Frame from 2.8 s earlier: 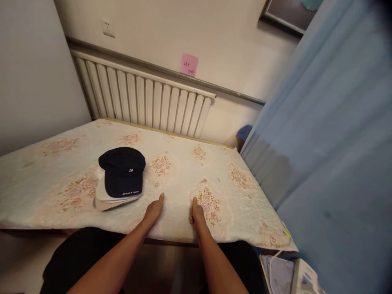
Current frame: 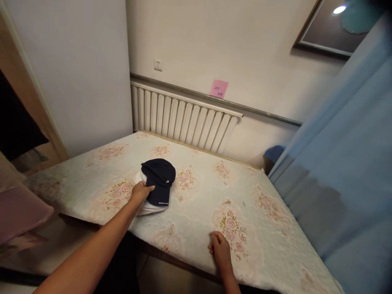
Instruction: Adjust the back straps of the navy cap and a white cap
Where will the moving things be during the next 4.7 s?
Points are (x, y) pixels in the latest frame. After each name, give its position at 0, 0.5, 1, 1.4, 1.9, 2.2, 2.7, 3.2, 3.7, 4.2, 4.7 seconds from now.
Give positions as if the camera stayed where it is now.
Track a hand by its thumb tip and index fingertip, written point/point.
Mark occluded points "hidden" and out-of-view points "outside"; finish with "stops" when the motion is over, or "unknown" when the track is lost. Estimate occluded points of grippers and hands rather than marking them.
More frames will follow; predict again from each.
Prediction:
navy baseball cap: (159, 180) (174, 178) (211, 225) (220, 242) (198, 239) (198, 240) (197, 245) (194, 243) (189, 238) (186, 230) (189, 224)
left hand: (155, 186)/(150, 186) (170, 188)/(164, 189) (198, 238)/(190, 237) (204, 254)/(207, 247) (191, 224)/(197, 220) (187, 220)/(194, 220) (191, 229)/(197, 225) (190, 223)/(197, 224) (186, 220)/(198, 224) (192, 226)/(195, 222) (198, 231)/(199, 221)

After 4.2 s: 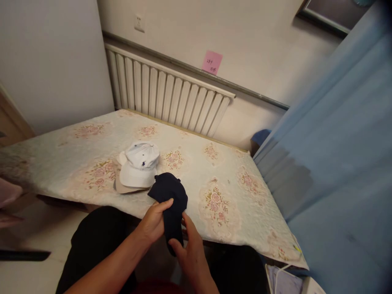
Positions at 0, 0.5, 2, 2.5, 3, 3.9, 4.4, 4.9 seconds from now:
navy baseball cap: (171, 204) (174, 199) (180, 198) (184, 201) (184, 204) (184, 217) (188, 222) (191, 212)
right hand: (175, 241)/(183, 214) (178, 243)/(182, 215) (188, 228)/(195, 207) (192, 227)/(199, 206) (195, 227)/(199, 204) (202, 220)/(204, 198) (207, 210)/(207, 195) (211, 193)/(209, 185)

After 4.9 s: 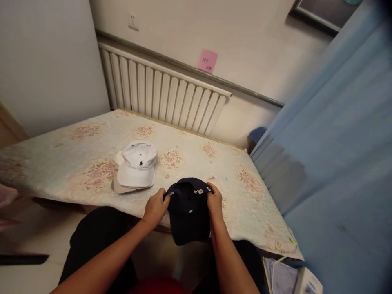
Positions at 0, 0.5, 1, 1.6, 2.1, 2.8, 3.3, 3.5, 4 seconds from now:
left hand: (168, 195)/(166, 199) (172, 193)/(169, 197) (174, 199)/(174, 200) (172, 212)/(170, 212) (168, 215)/(166, 215) (170, 213)/(167, 215) (170, 213)/(167, 215) (171, 213)/(167, 215) (171, 214)/(170, 214)
right hand: (208, 190)/(207, 183) (197, 208)/(193, 201) (175, 199)/(176, 187) (182, 194)/(180, 196) (170, 214)/(167, 208) (172, 226)/(173, 212) (175, 223)/(179, 211) (178, 216)/(180, 206) (179, 212)/(179, 202)

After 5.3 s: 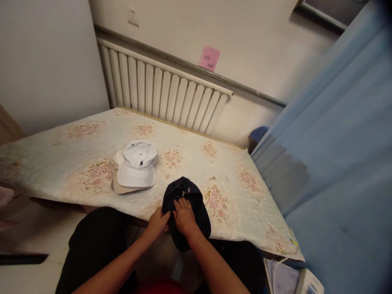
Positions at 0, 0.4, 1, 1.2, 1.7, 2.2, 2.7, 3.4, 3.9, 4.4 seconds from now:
navy baseball cap: (187, 207) (187, 208) (189, 209) (188, 209) (188, 212) (191, 212) (194, 211) (194, 211) (195, 214) (192, 213)
left hand: (168, 211)/(168, 212) (168, 201)/(165, 191) (177, 188)/(181, 189) (174, 187)/(175, 188) (164, 192)/(163, 198) (163, 210)/(165, 212) (170, 207)/(172, 210) (175, 203)/(171, 211) (178, 212)/(175, 220) (174, 210)/(171, 216)
right hand: (174, 211)/(174, 200) (177, 213)/(176, 202) (177, 213)/(176, 203) (177, 213)/(176, 202) (191, 205)/(186, 194) (190, 202)/(186, 201) (187, 208)/(186, 208) (190, 207)/(188, 207) (186, 201)/(183, 204) (202, 199)/(197, 203)

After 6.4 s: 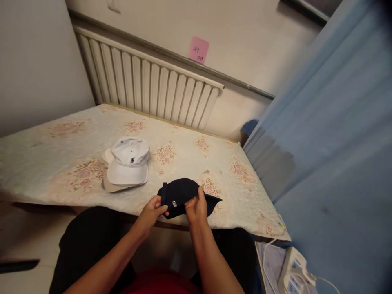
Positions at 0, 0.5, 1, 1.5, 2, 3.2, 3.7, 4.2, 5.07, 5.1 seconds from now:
navy baseball cap: (186, 198) (185, 187) (191, 186) (197, 187) (198, 193) (186, 209) (183, 215) (177, 199) (181, 196) (181, 196)
left hand: (169, 205)/(165, 205) (165, 200)/(164, 194) (155, 194)/(160, 188) (159, 189)/(167, 192) (184, 204)/(189, 182) (167, 191)/(177, 193) (173, 194)/(184, 198) (179, 192)/(189, 191) (170, 186)/(184, 185) (170, 185)/(184, 185)
right hand: (197, 186)/(192, 188) (193, 188)/(192, 181) (190, 199)/(198, 179) (202, 196)/(205, 181) (196, 202)/(198, 187) (202, 192)/(196, 191) (196, 194)/(191, 191) (192, 192)/(192, 177) (164, 206)/(170, 184) (164, 206)/(171, 185)

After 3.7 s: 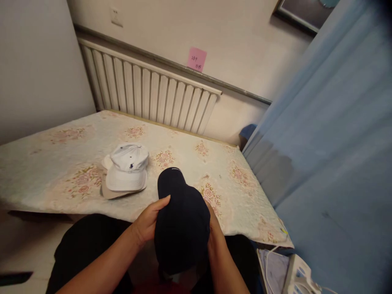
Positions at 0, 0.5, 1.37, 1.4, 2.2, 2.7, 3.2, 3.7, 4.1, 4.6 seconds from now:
navy baseball cap: (182, 222) (176, 205) (180, 202) (180, 202) (170, 196) (171, 198) (179, 203) (171, 201) stops
left hand: (172, 200)/(183, 204) (178, 198)/(188, 197) (169, 192)/(183, 191) (169, 192)/(183, 191) (163, 186)/(181, 184) (168, 187)/(183, 186) (173, 194)/(181, 197) (167, 190)/(178, 187) (177, 197)/(182, 193) (170, 190)/(181, 187)
right hand: (196, 200)/(190, 196) (191, 198)/(192, 183) (163, 213)/(169, 190) (163, 213)/(170, 191) (176, 219)/(175, 197) (180, 214)/(178, 195) (169, 218)/(170, 198) (190, 206)/(194, 192) (175, 212)/(183, 193) (191, 209)/(196, 193)

